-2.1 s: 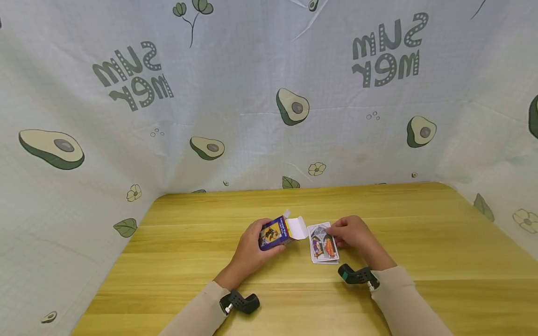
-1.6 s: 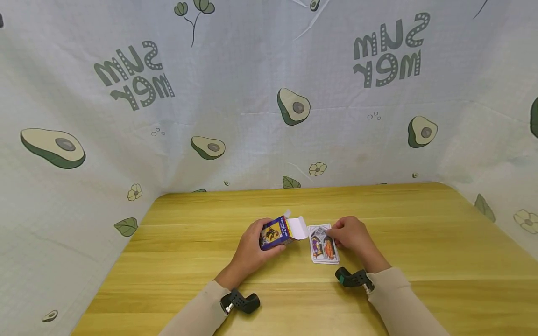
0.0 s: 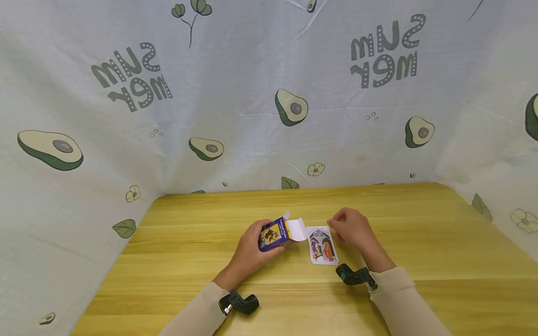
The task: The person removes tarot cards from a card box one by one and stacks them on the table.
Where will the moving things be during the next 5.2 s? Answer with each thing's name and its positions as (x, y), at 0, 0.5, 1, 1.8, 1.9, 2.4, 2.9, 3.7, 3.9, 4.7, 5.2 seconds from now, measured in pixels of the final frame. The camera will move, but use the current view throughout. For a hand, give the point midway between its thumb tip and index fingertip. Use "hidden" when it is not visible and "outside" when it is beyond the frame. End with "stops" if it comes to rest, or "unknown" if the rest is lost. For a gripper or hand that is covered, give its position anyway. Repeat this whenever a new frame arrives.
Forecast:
yellow and blue tarot card: hidden hidden hidden (291, 230) (292, 229) (294, 231) (295, 232) (301, 229) (304, 226) (312, 221) (324, 221)
right hand: (342, 224) (326, 221) (309, 229) (305, 238) (305, 238) (308, 238) (314, 234) (327, 226) (331, 223) (341, 215) (346, 210)

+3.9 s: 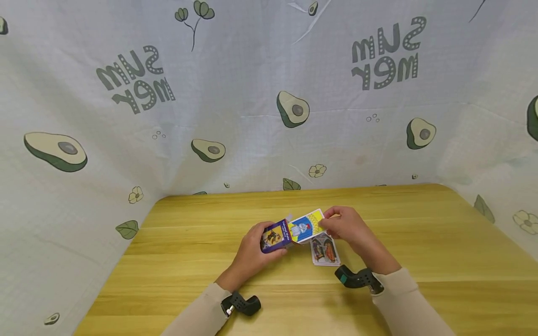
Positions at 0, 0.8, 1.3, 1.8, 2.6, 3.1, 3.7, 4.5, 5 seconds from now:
yellow and blue tarot card: (306, 227) (314, 222) (326, 222) (334, 226) (329, 230) (325, 237) (323, 241) stops
right hand: (332, 224) (342, 216) (348, 211) (348, 211) (346, 221) (342, 229) (340, 234) (341, 237) (342, 240)

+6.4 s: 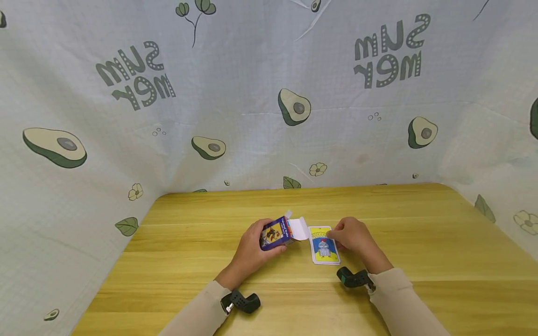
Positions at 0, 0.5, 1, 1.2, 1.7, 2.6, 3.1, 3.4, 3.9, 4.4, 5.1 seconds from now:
tarot card with yellow-robed figure: hidden hidden hidden hidden hidden hidden (291, 226) (292, 227) (295, 229) (298, 229) (303, 227)
right hand: (343, 238) (341, 231) (330, 223) (325, 220) (311, 221) (304, 229) (305, 232) (305, 233) (307, 231) (314, 227) (324, 223)

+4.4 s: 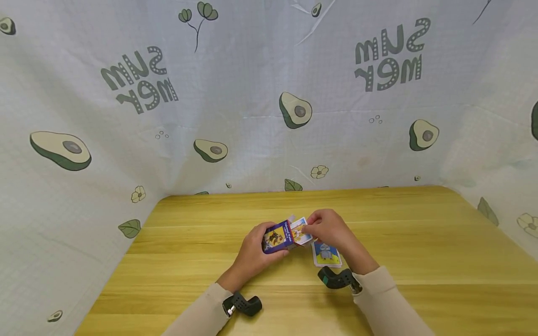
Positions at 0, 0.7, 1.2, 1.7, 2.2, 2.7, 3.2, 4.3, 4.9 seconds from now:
tarot card with yellow-robed figure: (299, 231) (304, 230) (309, 227) (313, 223) (320, 218) (326, 215) (333, 218) (330, 232) (329, 237)
right hand: (315, 229) (325, 225) (330, 222) (338, 218) (346, 214) (349, 211) (353, 210) (347, 224) (345, 229)

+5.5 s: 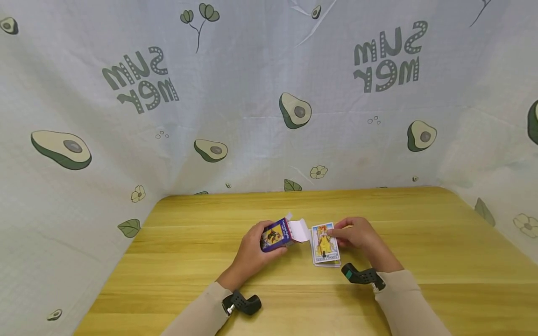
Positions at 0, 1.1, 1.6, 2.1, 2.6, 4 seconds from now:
right hand: (342, 233) (342, 240) (342, 241) (338, 233) (325, 230) (331, 221)

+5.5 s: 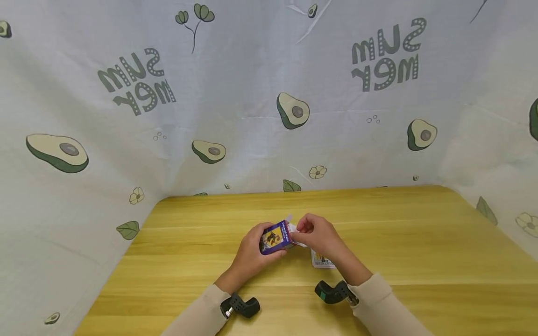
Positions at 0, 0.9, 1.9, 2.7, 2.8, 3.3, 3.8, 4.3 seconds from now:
tarot card with red-robed figure: hidden (294, 231) (304, 228) (320, 222) (325, 224) (331, 227) (332, 230) (334, 235)
right hand: (305, 234) (308, 239) (328, 224) (345, 209) (346, 208) (347, 209) (350, 215) (351, 223)

